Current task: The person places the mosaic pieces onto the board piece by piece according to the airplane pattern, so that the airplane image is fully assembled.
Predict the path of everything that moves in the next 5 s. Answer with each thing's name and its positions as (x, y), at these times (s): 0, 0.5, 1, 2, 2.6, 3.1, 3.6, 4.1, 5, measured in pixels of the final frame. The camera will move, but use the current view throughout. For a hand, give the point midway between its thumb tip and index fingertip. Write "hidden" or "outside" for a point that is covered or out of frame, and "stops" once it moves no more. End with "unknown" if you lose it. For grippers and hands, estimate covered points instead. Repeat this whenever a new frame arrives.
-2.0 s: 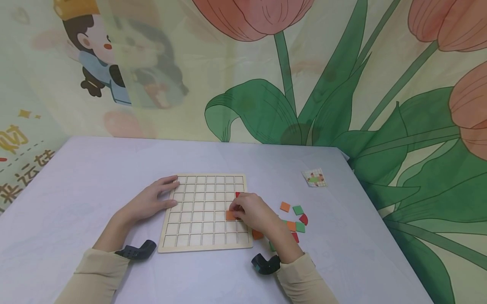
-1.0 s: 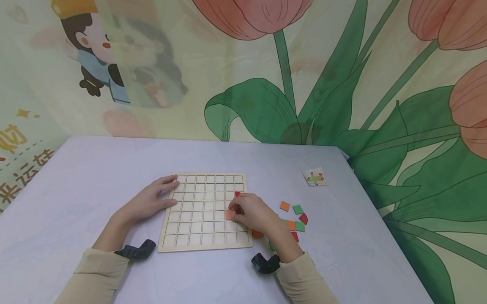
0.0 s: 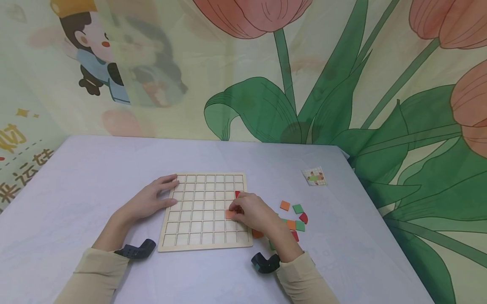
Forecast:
orange square tile: (285, 205) (285, 205) (285, 205) (285, 201) (273, 199) (267, 195) (265, 194) (260, 193) (242, 199)
right hand: (229, 216) (229, 216) (235, 211) (277, 207) (268, 201) (264, 196) (263, 195) (258, 195) (240, 200)

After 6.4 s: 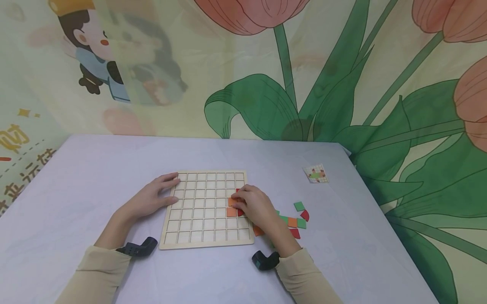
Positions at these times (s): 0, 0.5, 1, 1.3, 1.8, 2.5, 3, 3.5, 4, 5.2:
right hand: (231, 203) (230, 202) (234, 201) (234, 202) (233, 202) (232, 203) (257, 190) (291, 192) (302, 204) (294, 201)

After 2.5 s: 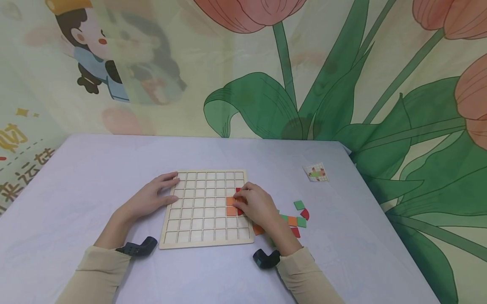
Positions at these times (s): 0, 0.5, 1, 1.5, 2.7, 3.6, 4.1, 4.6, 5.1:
green square tile: (299, 205) (299, 205) (299, 205) (299, 205) (294, 200) (272, 194) (272, 192) (272, 195) (269, 191)
right hand: (232, 202) (257, 189) (291, 191) (302, 203) (294, 200) (271, 195) (271, 193) (273, 194) (272, 190)

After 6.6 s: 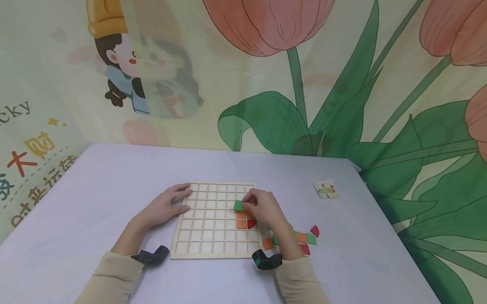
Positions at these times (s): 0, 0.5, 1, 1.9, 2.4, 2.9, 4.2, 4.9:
green square tile: (239, 205) (232, 211) stops
right hand: (241, 205) (234, 210) (232, 211) (231, 213) (232, 214) (232, 214) (233, 215) (258, 207)

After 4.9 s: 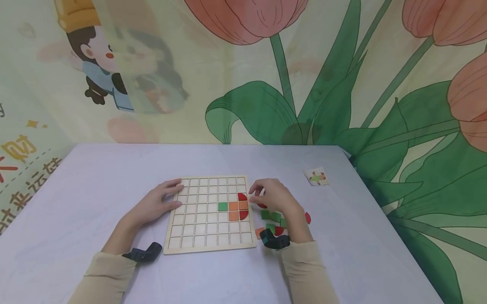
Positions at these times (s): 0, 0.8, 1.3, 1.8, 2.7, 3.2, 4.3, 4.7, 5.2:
green square tile: (275, 217) (275, 215) (273, 201) (272, 197) (271, 195) (271, 194) (269, 193) (266, 193) (262, 194)
right hand: (249, 199) (271, 213) (270, 201) (269, 198) (271, 196) (271, 196) (270, 194) (267, 193) (264, 193)

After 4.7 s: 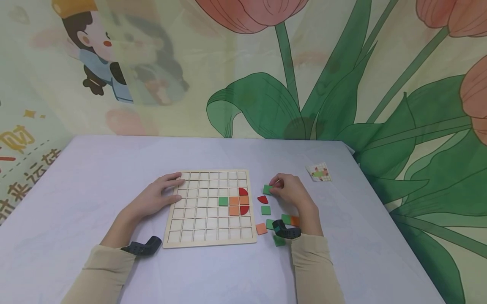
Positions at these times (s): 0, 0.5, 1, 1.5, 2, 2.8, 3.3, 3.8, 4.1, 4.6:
green square tile: (267, 189) (264, 190) (257, 192) (250, 193) (245, 194) (235, 199) (229, 203) (227, 206) stops
right hand: (269, 189) (266, 189) (259, 190) (251, 192) (246, 193) (236, 198) (231, 201) (228, 203) stops

